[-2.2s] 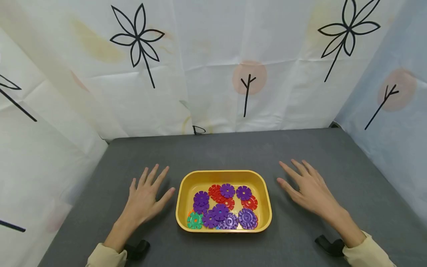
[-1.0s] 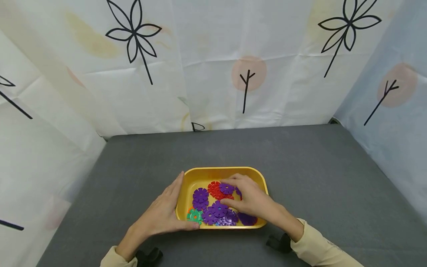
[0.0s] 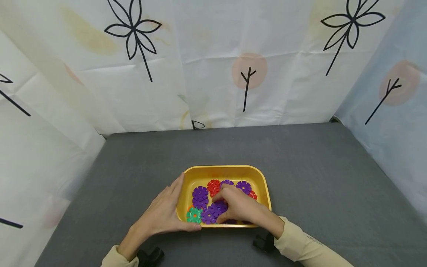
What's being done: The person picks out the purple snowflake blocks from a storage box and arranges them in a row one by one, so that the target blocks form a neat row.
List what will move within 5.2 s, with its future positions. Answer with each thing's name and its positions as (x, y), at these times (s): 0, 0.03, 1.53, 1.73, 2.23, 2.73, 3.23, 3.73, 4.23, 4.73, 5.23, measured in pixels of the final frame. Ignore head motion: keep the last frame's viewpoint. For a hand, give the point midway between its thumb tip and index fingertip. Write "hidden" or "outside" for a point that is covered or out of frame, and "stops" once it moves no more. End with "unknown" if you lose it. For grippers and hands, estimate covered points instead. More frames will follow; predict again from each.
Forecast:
yellow storage tray: (223, 197) (223, 197) (209, 194) (207, 194) (203, 194) stops
purple snowflake block: (220, 208) (219, 208) (229, 150) (226, 145) (223, 147) (222, 149) (222, 151) (217, 151) stops
left hand: (191, 197) (191, 197) (177, 195) (176, 195) (171, 196) stops
right hand: (212, 215) (212, 215) (222, 154) (220, 149) (218, 149) (216, 151) (221, 151) (219, 150) (220, 149) (203, 192) (205, 216)

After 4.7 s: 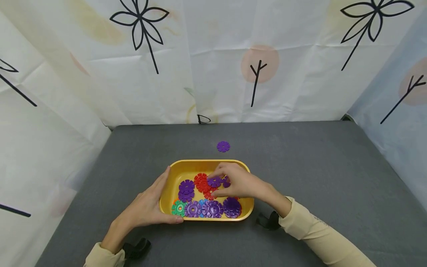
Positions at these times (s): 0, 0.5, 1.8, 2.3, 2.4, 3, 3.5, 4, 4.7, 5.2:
purple snowflake block: (215, 209) (214, 209) (211, 203) (211, 202) (211, 202) (216, 179) (235, 144) (239, 143) (236, 147) (235, 146)
purple snowflake block: (207, 211) (207, 211) (205, 201) stops
left hand: (176, 191) (175, 191) (174, 166) (174, 166) (175, 167) (172, 166) stops
right hand: (209, 190) (209, 214) (205, 207) (205, 206) (206, 207) (211, 183) (231, 145) (236, 145) stops

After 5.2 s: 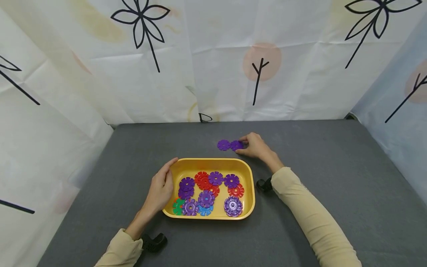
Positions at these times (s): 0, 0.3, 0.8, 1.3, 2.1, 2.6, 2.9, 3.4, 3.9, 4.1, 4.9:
purple snowflake block: (207, 198) (207, 198) (207, 198) (207, 198) (206, 198) (206, 199) (207, 200) (206, 198) (216, 178) (224, 164) (251, 142)
right hand: (237, 146) (237, 144) (225, 151) (209, 178) (198, 202) (200, 205) (200, 206) (200, 204) (209, 180) (219, 166) (247, 142)

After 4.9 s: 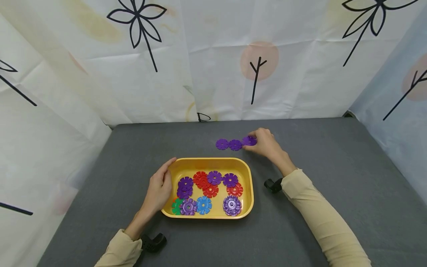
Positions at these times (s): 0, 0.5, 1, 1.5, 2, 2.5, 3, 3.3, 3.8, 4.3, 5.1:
purple snowflake block: (214, 178) (214, 178) (214, 178) (214, 178) (214, 178) (214, 178) (214, 182) (214, 183) (213, 182) (229, 154) (262, 142)
right hand: (246, 142) (246, 144) (245, 144) (240, 143) (218, 162) (206, 179) (206, 188) (208, 188) (207, 185) (225, 156) (258, 142)

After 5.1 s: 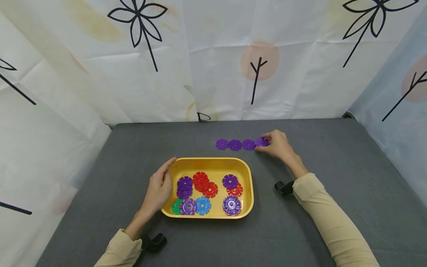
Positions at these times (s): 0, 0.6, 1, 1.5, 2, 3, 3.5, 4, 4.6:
purple snowflake block: (230, 182) (230, 182) (230, 182) (230, 182) (230, 182) (227, 181) (222, 181) (222, 184) (221, 178)
right hand: (258, 142) (261, 145) (260, 144) (252, 141) (228, 158) (219, 187) (217, 188) (217, 188) (215, 182)

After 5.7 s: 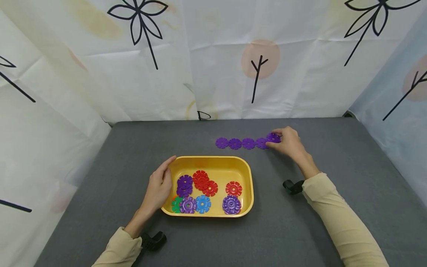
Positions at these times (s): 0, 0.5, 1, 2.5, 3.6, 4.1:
purple snowflake block: (232, 204) (232, 204) (232, 204) (230, 204) (220, 194) (231, 169)
right hand: (269, 139) (274, 142) (271, 142) (226, 208) (216, 198) (226, 171)

